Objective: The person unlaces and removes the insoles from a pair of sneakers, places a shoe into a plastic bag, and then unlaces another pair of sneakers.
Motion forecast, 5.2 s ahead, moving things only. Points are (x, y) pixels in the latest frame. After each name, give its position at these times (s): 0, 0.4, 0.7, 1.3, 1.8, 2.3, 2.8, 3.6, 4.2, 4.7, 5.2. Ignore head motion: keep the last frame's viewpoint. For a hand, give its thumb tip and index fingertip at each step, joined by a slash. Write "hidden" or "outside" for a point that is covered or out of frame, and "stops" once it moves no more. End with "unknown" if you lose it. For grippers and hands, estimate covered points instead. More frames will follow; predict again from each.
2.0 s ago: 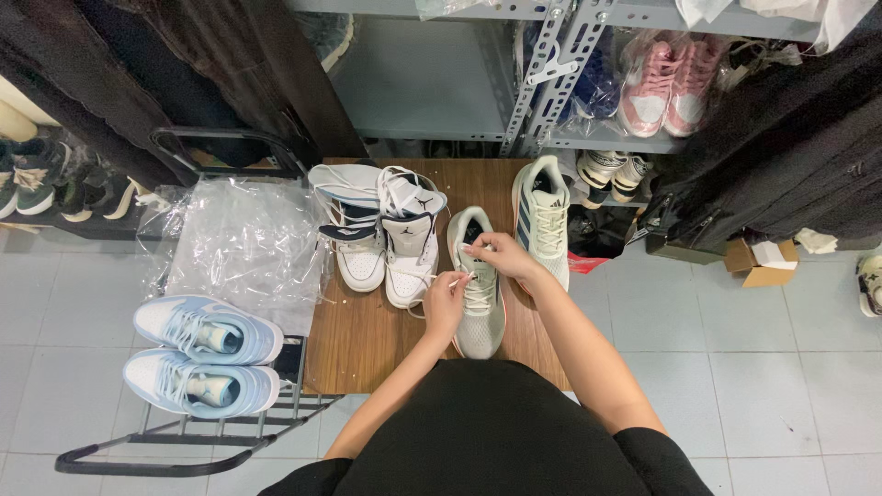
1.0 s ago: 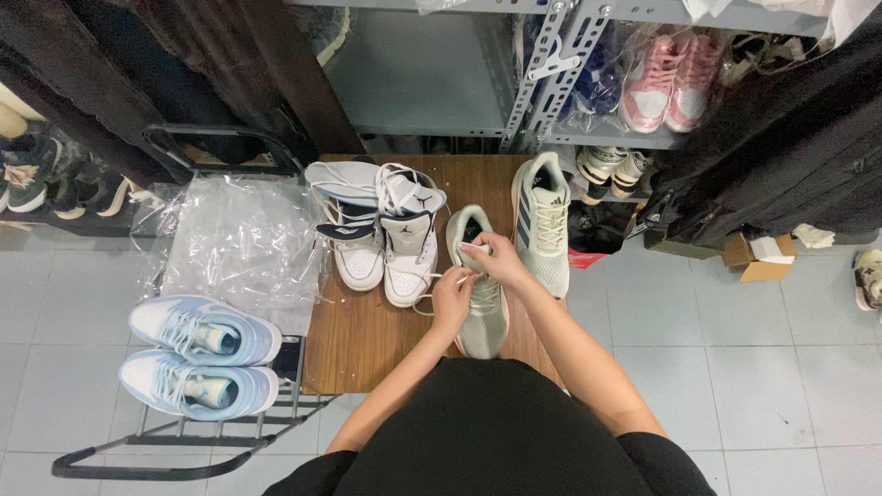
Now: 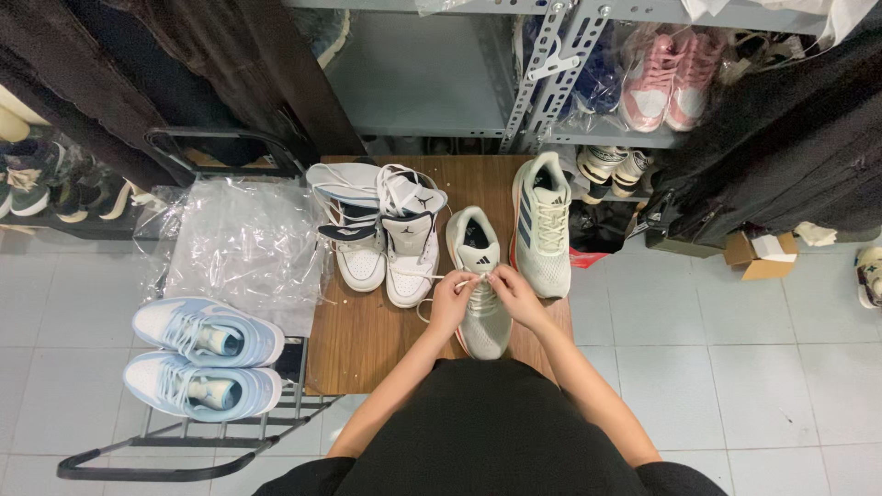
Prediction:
cream shoelace: (477, 284) (503, 275) (550, 265) (478, 282) (479, 281) (506, 284) (501, 286) (478, 293) (490, 294) (490, 292) (474, 266)
left hand: (478, 280)/(478, 280) (455, 274)/(448, 268) (454, 287)/(453, 297) (417, 269)/(421, 266) (411, 243)/(408, 214) (523, 268)/(523, 277) (482, 285)/(489, 298) (446, 318)/(448, 317) (485, 276)/(483, 274) (490, 276)/(492, 273) (405, 235)/(402, 237)
right hand: (490, 278)/(492, 284) (654, 239)/(634, 240) (849, 229)/(827, 240) (518, 273)/(516, 258) (524, 264)/(524, 258) (553, 282)/(567, 288) (549, 273)/(546, 275) (506, 268)/(504, 269) (502, 267)/(509, 260) (503, 267)/(511, 262) (513, 269)/(501, 259)

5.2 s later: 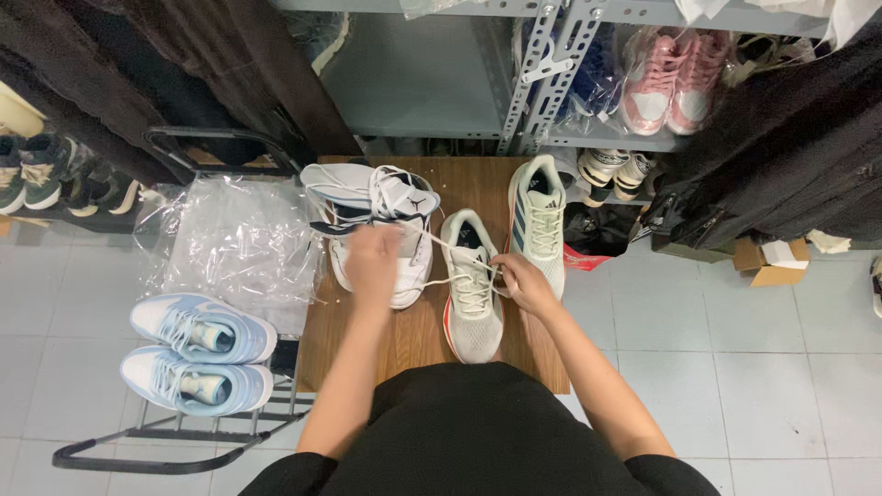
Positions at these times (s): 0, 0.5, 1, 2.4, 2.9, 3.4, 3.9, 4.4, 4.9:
cream shoelace: (466, 267) (417, 264) (480, 279) (454, 280) (458, 296) (446, 297) (452, 291) stops
left hand: (396, 235)/(393, 237) (260, 242)/(252, 240) (447, 295)/(438, 265) (365, 252)/(363, 235) (433, 268)/(436, 258) (444, 280)/(444, 275) (446, 274)/(448, 273) stops
right hand: (506, 270)/(495, 261) (485, 284)/(490, 268) (595, 258)/(600, 283) (496, 300)/(500, 305) (447, 358)/(437, 352) (423, 315)/(421, 308) (463, 273)/(467, 276) (465, 275)/(467, 273) (466, 276)/(464, 268)

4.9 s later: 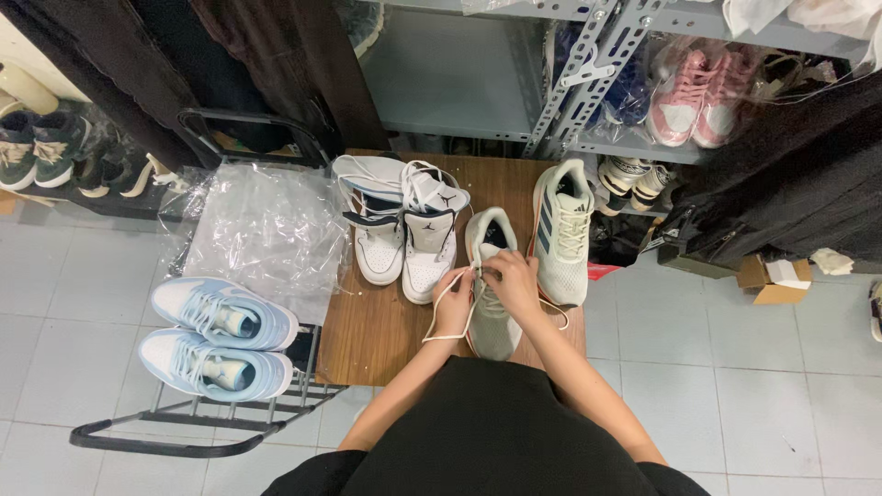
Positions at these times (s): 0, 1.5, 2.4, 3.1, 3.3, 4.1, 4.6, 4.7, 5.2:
cream shoelace: (474, 289) (531, 272) (545, 284) (484, 286) (485, 286) (496, 296) (483, 276) (484, 275) (504, 280)
left hand: (470, 273)/(471, 272) (466, 285)/(467, 278) (472, 278)/(473, 259) (490, 256)/(492, 247) (488, 258)/(493, 247) (503, 287)/(512, 272) (398, 231)/(409, 235) (360, 217)/(372, 229) (489, 278)/(496, 261)
right hand: (485, 275)/(484, 267) (765, 296)/(752, 294) (836, 346)/(820, 351) (497, 287)/(502, 278) (503, 284)/(505, 280) (498, 320)/(503, 317) (541, 294)/(542, 302) (552, 289)/(552, 295) (583, 284)/(582, 287)

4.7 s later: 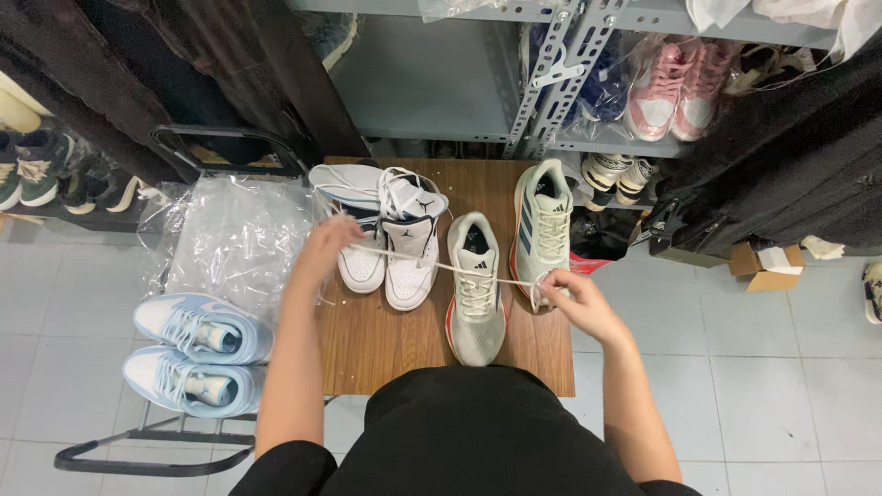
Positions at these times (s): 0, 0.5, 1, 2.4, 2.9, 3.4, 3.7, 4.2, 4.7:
cream shoelace: (473, 277) (491, 282) (498, 286) (476, 282) (486, 282) (480, 277) (469, 269) (437, 267) (480, 273)
left hand: (346, 225)/(360, 236) (477, 279)/(484, 262) (482, 282)/(484, 292) (432, 298)/(424, 289) (489, 267)/(492, 260) (477, 263)/(474, 261) (393, 238)/(394, 239) (252, 250)/(252, 253) (456, 243)/(446, 207)
right hand: (541, 288)/(541, 294) (569, 282)/(569, 285) (562, 285)/(567, 289) (507, 261)/(514, 255) (502, 260)/(505, 248) (503, 259)/(497, 250) (506, 257)/(500, 250) (503, 273)/(501, 253) (541, 281)/(535, 285)

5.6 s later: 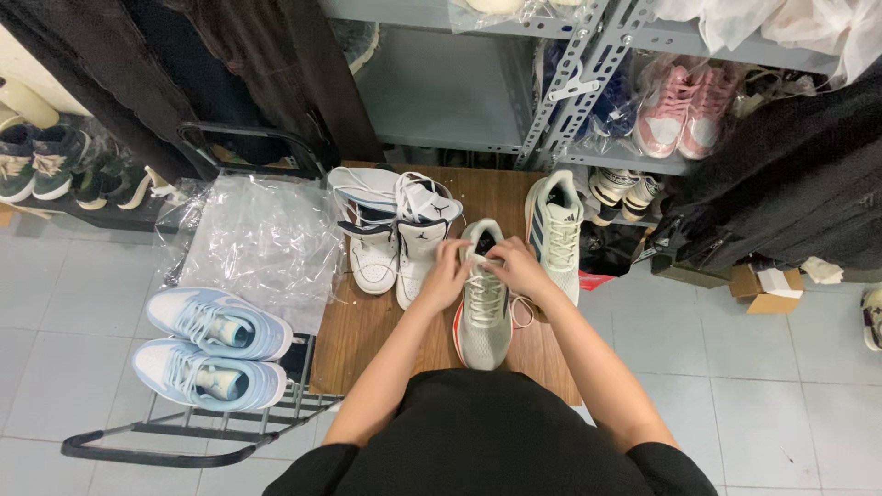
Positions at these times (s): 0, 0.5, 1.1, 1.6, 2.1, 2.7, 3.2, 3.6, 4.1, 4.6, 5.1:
left hand: (471, 267)/(467, 248) (437, 263)/(439, 256) (432, 241)/(434, 232) (418, 232)/(420, 220) (400, 235)/(400, 216) (462, 270)/(462, 258) (464, 267)/(462, 265) (473, 264)/(471, 265) stops
right hand: (484, 267)/(489, 259) (478, 265)/(484, 262) (474, 258)/(488, 263) (487, 257)/(491, 250) (487, 294)/(485, 289) (465, 351)/(459, 340) (482, 263)/(486, 268) (487, 263)/(491, 272) (489, 274)/(486, 264) (483, 271)/(481, 264) (482, 273)/(480, 267)

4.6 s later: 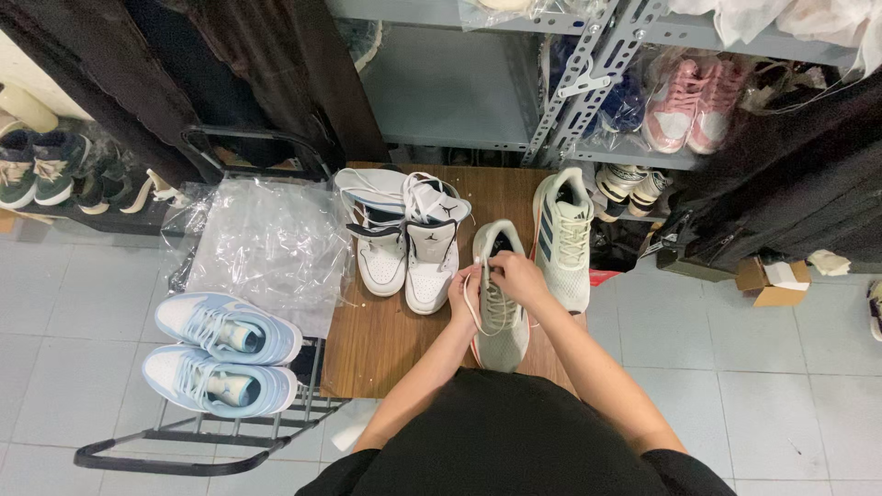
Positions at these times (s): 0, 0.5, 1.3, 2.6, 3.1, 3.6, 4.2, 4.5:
cream shoelace: (488, 298) (489, 297) (519, 263) (501, 297) (505, 294) (511, 300) (497, 299) (498, 299)
left hand: (475, 267)/(478, 268) (480, 267)/(479, 267) (488, 283)/(489, 257) (486, 263)/(489, 263) (487, 264)/(502, 250) (517, 281)/(509, 269) (495, 292)/(498, 283) (497, 294)/(501, 281)
right hand: (493, 273)/(491, 266) (492, 275)/(490, 269) (617, 186)/(607, 192) (501, 281)/(505, 268) (514, 296)/(520, 296) (553, 241)/(535, 247) (495, 271)/(492, 266) (499, 264)/(499, 255)

